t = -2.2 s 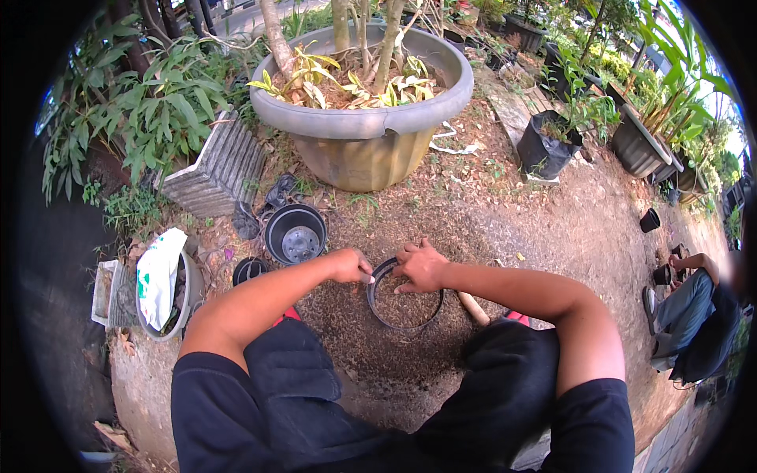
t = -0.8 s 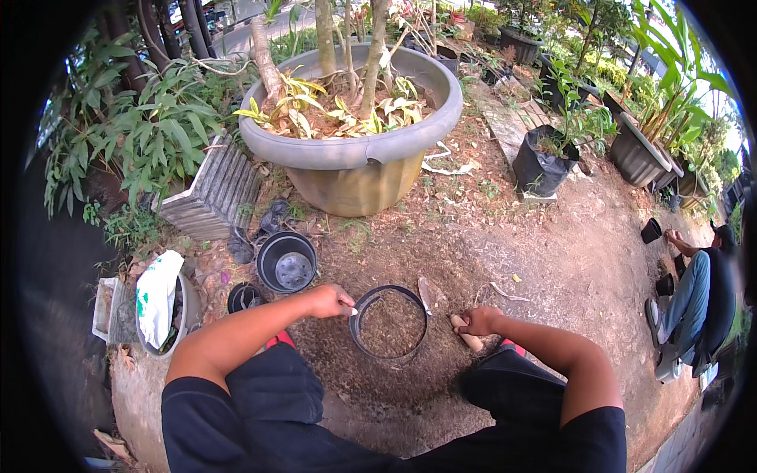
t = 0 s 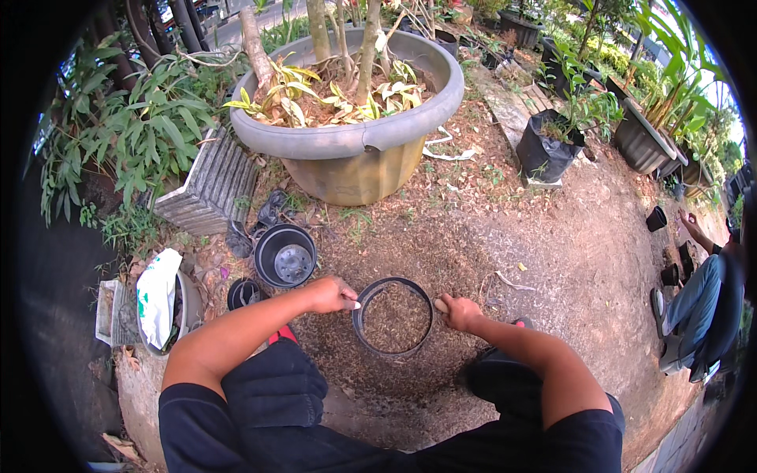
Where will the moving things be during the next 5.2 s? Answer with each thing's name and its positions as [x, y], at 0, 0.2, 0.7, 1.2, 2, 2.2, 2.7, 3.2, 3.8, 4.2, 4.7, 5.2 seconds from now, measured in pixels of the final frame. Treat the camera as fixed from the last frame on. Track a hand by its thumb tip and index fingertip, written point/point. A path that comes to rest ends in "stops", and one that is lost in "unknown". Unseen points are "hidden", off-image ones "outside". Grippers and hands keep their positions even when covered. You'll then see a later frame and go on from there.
garden trowel with wooden handle: [439, 304] [444, 298] [438, 269] [456, 300] [439, 287] [430, 286] [425, 296] [426, 299] [425, 294] [453, 257] [452, 318] [473, 296]
right hand: [446, 313]/[446, 298] [459, 309]/[454, 294] [451, 279]/[452, 268] [465, 311]/[466, 297] [464, 299]/[462, 277] [458, 294]/[456, 275] [451, 301]/[451, 284] [457, 306]/[453, 288] [463, 293]/[457, 280] [485, 271]/[483, 253] [464, 331]/[472, 317] [480, 313]/[489, 298]

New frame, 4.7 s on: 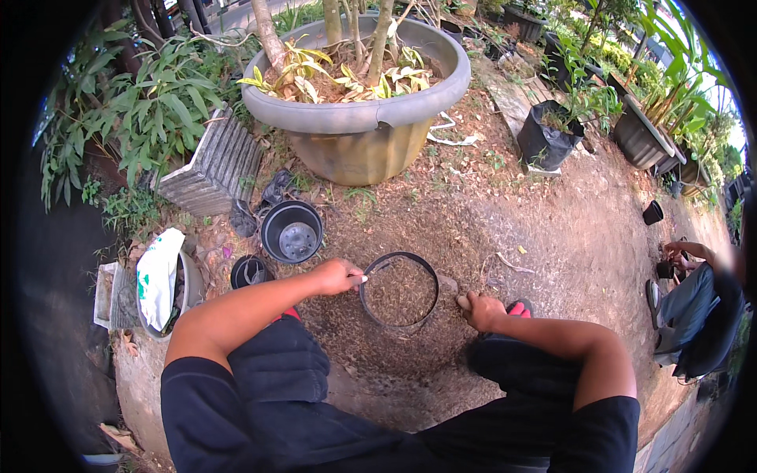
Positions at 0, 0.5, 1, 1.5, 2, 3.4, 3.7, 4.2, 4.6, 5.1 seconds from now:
garden trowel with wooden handle: [457, 297] [479, 275] [469, 261] [444, 258] [454, 238] [456, 292] stops
right hand: [467, 310]/[475, 296] [484, 290]/[493, 277] [477, 273]/[483, 255] [456, 269]/[458, 252] [469, 259]/[474, 241] [434, 263]/[431, 258] [434, 277]/[433, 266] [419, 275]/[418, 268] [415, 281]/[416, 274] [443, 252]/[444, 247]

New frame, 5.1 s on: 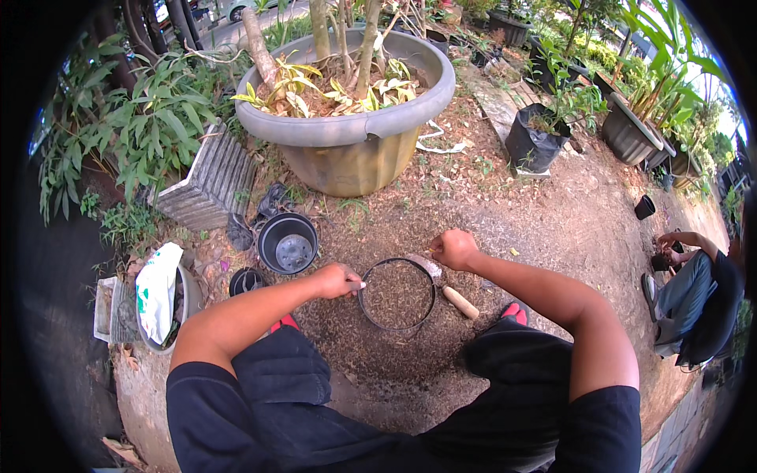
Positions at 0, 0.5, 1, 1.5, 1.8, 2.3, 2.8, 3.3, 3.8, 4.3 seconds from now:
garden trowel with wooden handle: [444, 287] [444, 287] [444, 287] [444, 287] [444, 287] [450, 271] [461, 288] [460, 296] stops
left hand: [364, 287]/[355, 292] [364, 287]/[355, 292] [366, 287]/[356, 292] [366, 286]/[356, 292] [364, 288]/[354, 293] [363, 287]/[355, 293] [364, 287]/[356, 293] [369, 284]/[367, 279] [381, 288]/[374, 279] [381, 287]/[377, 274]
right hand: [434, 257]/[435, 252] [425, 266]/[417, 258] [395, 271]/[391, 265] [416, 250]/[417, 246] [451, 292]/[455, 283] [471, 289]/[472, 269] [470, 307]/[475, 296] [437, 269]/[439, 263] [364, 248]/[359, 243] [336, 252]/[342, 248]

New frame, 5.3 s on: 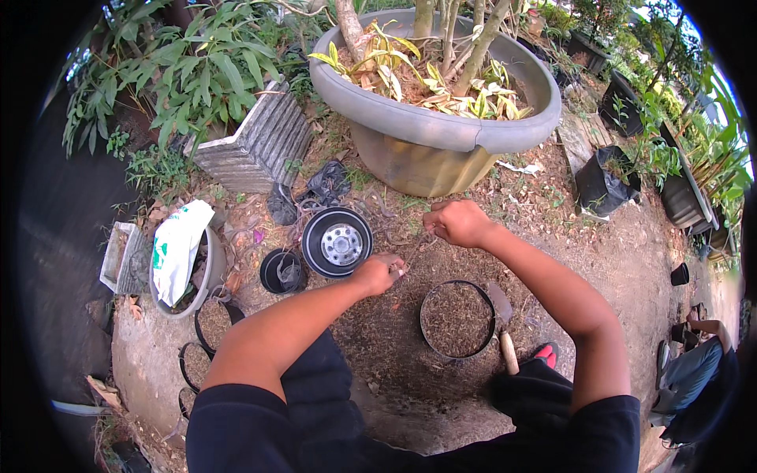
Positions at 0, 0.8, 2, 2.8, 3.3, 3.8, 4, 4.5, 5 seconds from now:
thin bare plant cutting: [418, 246] [533, 267] [473, 298] [460, 311] [465, 308] [463, 307] [466, 296] stops
left hand: [404, 275]/[403, 263] [497, 265]/[494, 262] [437, 330]/[437, 316] stops
right hand: [437, 232]/[434, 228] [496, 278]/[498, 256] [457, 307]/[458, 302] [455, 315]/[456, 312] [457, 314]/[464, 307] [464, 332]/[460, 322] [465, 330]/[459, 318] [468, 308]/[461, 297] [463, 316]/[461, 312]

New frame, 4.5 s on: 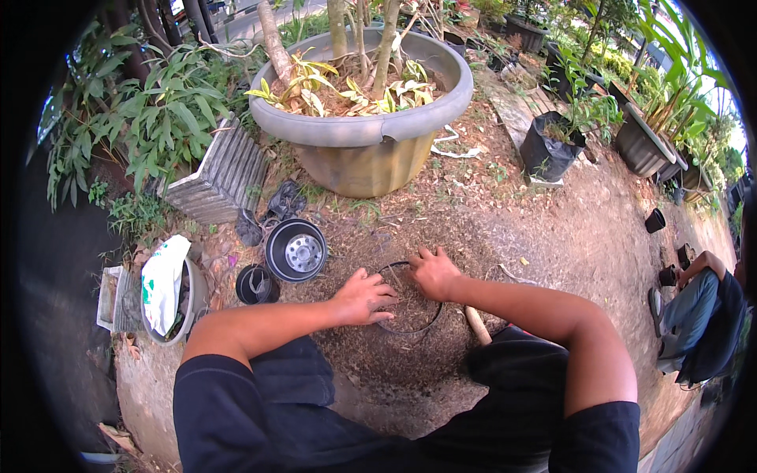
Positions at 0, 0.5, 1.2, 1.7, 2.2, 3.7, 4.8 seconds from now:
garden trowel with wooden handle: [470, 310] [470, 310] [470, 310] [470, 310] [470, 310] [471, 299] [452, 286]
left hand: [391, 319]/[394, 303] [393, 316]/[397, 303] [391, 321]/[394, 309] [392, 310]/[392, 302] [396, 308]/[394, 287] [376, 298]/[357, 275] [369, 286]/[368, 276]
right hand: [423, 288]/[415, 279] [421, 296]/[420, 294] [418, 297]/[411, 296] [407, 287]/[405, 287] [434, 286]/[431, 275] [476, 303]/[485, 301] [469, 294]/[472, 280]

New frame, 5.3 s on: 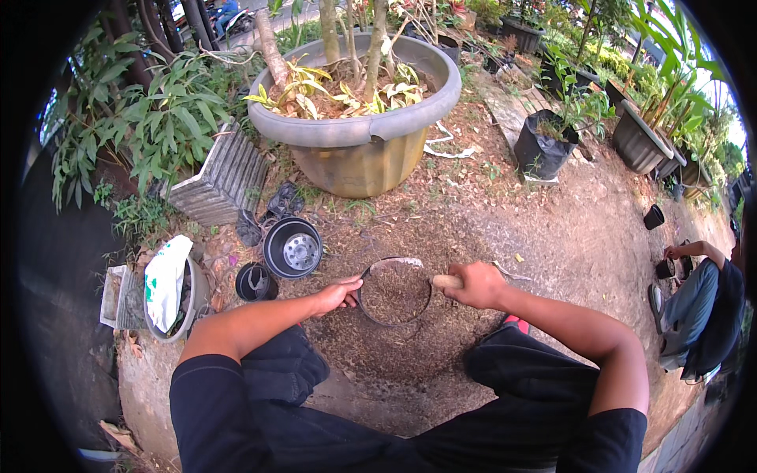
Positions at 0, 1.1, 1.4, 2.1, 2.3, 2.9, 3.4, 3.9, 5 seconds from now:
garden trowel with wooden handle: [428, 279] [433, 255] [438, 249] [440, 298] stops
right hand: [446, 293]/[454, 278] [457, 272]/[464, 257] [461, 266]/[468, 249] [433, 280]/[430, 269] [415, 278]/[408, 270] [413, 295]/[405, 287] [419, 269]/[415, 266] [428, 266]/[424, 258] [393, 298]/[389, 291]

